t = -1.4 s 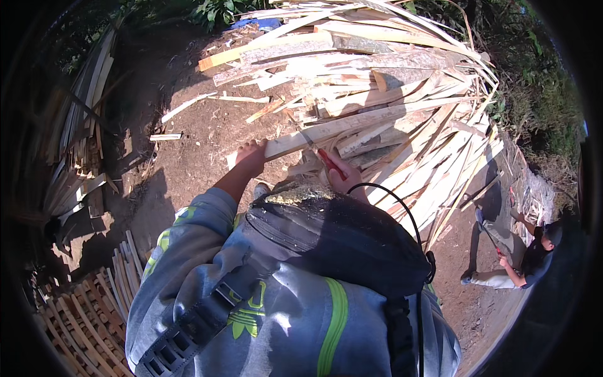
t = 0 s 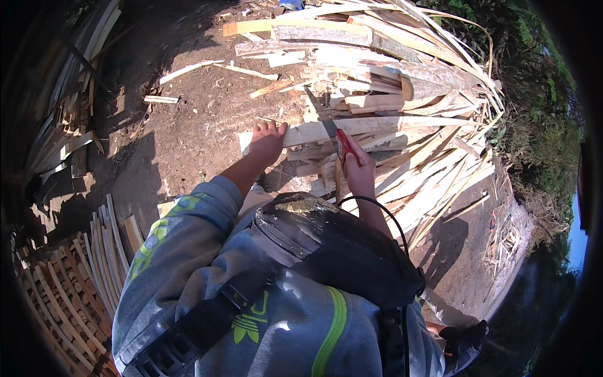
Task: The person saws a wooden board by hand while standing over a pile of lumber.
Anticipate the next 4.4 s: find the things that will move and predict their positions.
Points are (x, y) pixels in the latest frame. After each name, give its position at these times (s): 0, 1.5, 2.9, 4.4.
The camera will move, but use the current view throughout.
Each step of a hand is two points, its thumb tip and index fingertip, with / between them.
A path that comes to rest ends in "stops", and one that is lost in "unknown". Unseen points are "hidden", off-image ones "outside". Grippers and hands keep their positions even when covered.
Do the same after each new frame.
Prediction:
red-handled hand saw: (332, 129) (334, 131) (359, 144) (347, 148)
left hand: (275, 142)/(283, 124) (271, 130)/(280, 114) stops
right hand: (349, 157)/(347, 137) (346, 164)/(346, 145) (373, 186)/(375, 162) (359, 184)/(360, 163)

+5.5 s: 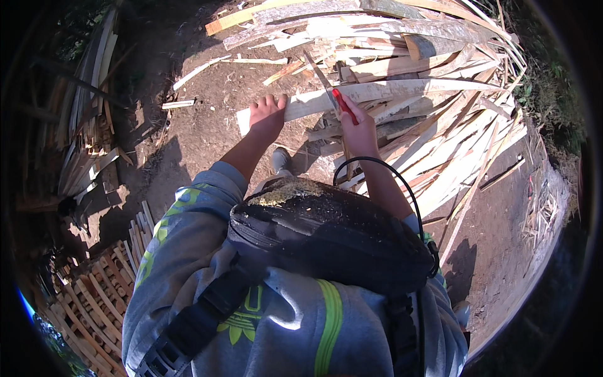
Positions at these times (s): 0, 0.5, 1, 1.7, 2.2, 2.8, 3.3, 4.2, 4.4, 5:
red-handled hand saw: (329, 90) (349, 115) (340, 80) (333, 88) (333, 96) (336, 93) (330, 89) (330, 86) (338, 98) (328, 77)
long pale wooden board: (369, 91) (371, 89) (374, 91) (373, 91) (368, 93) (372, 94) (366, 93) (360, 85) (358, 83) (370, 88)
left hand: (277, 114)/(282, 96) (276, 108)/(282, 92) (279, 110)/(285, 93) (280, 110)/(285, 94) (285, 120)/(288, 105) (287, 113)/(290, 99) (284, 110)/(289, 96) (284, 106)/(288, 89) (281, 102)/(287, 86) (274, 104)/(281, 87)
right hand: (346, 115)/(343, 99) (372, 155)/(370, 129) (359, 109)/(359, 88) (352, 115)/(352, 97) (354, 109)/(351, 93) (358, 113)/(353, 97) (344, 106)/(341, 90) (352, 104)/(349, 90) (362, 125)/(357, 105) (347, 96)/(343, 82)

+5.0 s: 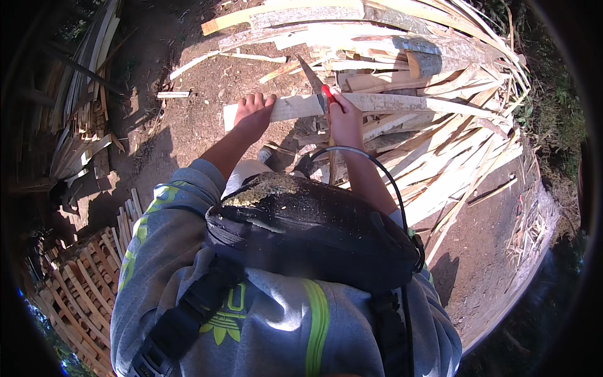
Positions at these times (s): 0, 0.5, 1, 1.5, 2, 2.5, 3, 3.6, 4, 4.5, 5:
red-handled hand saw: (319, 91) (332, 107) (338, 129) (335, 123) (326, 103) (326, 95) (329, 108) (343, 123) (335, 129) (328, 107) (336, 127)
long pale wooden board: (363, 103) (365, 104) (363, 103) (360, 102) (363, 105) (363, 103) (364, 98) (362, 102) (358, 105) (355, 104) (351, 106)
right hand: (337, 113)/(335, 97) (353, 149)/(349, 127) (357, 159)/(356, 136) (355, 156)/(356, 135) (346, 137)/(346, 118) (335, 119)/(335, 102) (347, 132)/(346, 114) (364, 166)/(365, 143) (355, 164)/(356, 144) (353, 145)/(351, 127) (358, 158)/(358, 136)

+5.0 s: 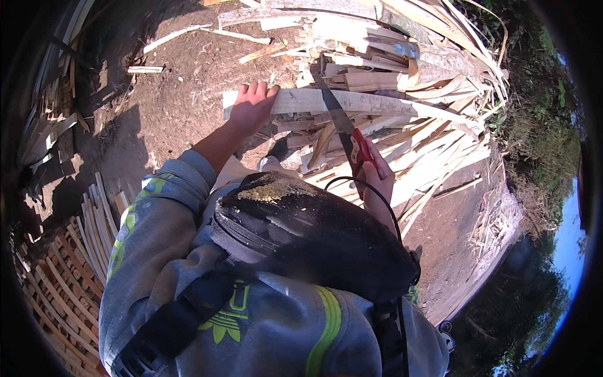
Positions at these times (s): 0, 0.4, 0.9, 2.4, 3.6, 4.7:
red-handled hand saw: (342, 123) (340, 120) (337, 116) (330, 99) (338, 101) (340, 108)
long pale wooden board: (353, 102) (357, 102) (352, 101) (357, 105) (358, 105) (368, 104)
left hand: (263, 104)/(276, 87) (265, 107)/(277, 88) (263, 105)/(276, 87) (257, 94)/(239, 82) (243, 82)/(235, 102) (242, 82)/(232, 100)
right hand: (361, 157)/(362, 135) (359, 148)/(361, 127) (356, 147)/(353, 130) (347, 127)/(347, 108) (361, 127)/(358, 108) (365, 142)/(363, 123)

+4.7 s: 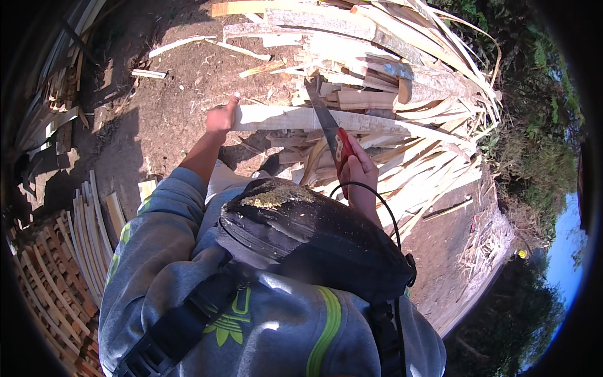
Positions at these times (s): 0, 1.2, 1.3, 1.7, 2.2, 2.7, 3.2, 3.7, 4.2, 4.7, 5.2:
red-handled hand saw: (328, 123) (323, 113) (323, 116) (325, 131) (319, 137) (317, 132) (312, 131) (314, 135) (313, 127) (313, 143) (315, 147)
long pale wooden board: (356, 122) (352, 116) (358, 118) (354, 120) (356, 122) (350, 119) (341, 118) (334, 100) (328, 118) (329, 104) (357, 120)
left hand: (238, 95)/(228, 112) (278, 126)/(268, 102) (282, 138)/(269, 120) (287, 123)/(261, 118) (280, 122)/(255, 119) (275, 113)/(254, 107) (273, 121)/(250, 118) (272, 93)/(250, 88) (275, 126)/(251, 121) (277, 108)/(252, 103) (274, 136)/(270, 112)
right hand: (350, 155)/(349, 137) (347, 137)/(347, 124) (343, 140)/(343, 125) (342, 162)/(343, 145) (328, 176)/(330, 157) (319, 171)/(323, 152) (312, 172)/(316, 149) (312, 187)/(315, 167) (308, 159)/(314, 137) (319, 186)/(322, 167) (318, 199)/(321, 179)

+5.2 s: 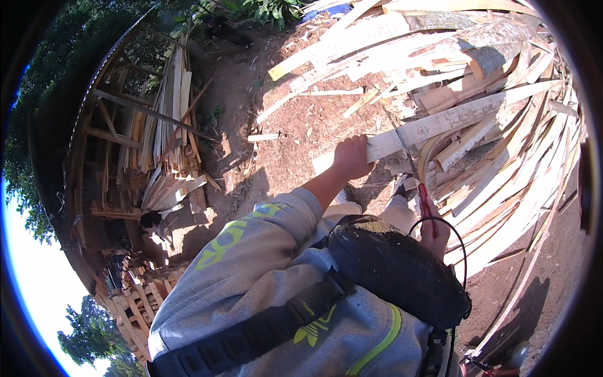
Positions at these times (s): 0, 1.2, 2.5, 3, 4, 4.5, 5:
red-handled hand saw: (412, 165) (418, 188) (409, 159) (402, 160) (406, 161) (411, 170) (398, 138)
long pale wooden board: (448, 121) (427, 126) (442, 116) (441, 102) (438, 103) (439, 99) (431, 114)
left hand: (374, 166)/(364, 144) (369, 169)/(358, 147) (361, 168)/(355, 149) (349, 145)/(345, 127) (353, 142)/(347, 124) (351, 135)/(345, 117) (361, 154)/(352, 133)
right hand: (426, 219)/(427, 197) (423, 237)/(427, 215) (408, 196)/(409, 170) (395, 200)/(397, 175) (401, 203)/(403, 176) (402, 209)/(405, 178) (399, 164)/(399, 139)

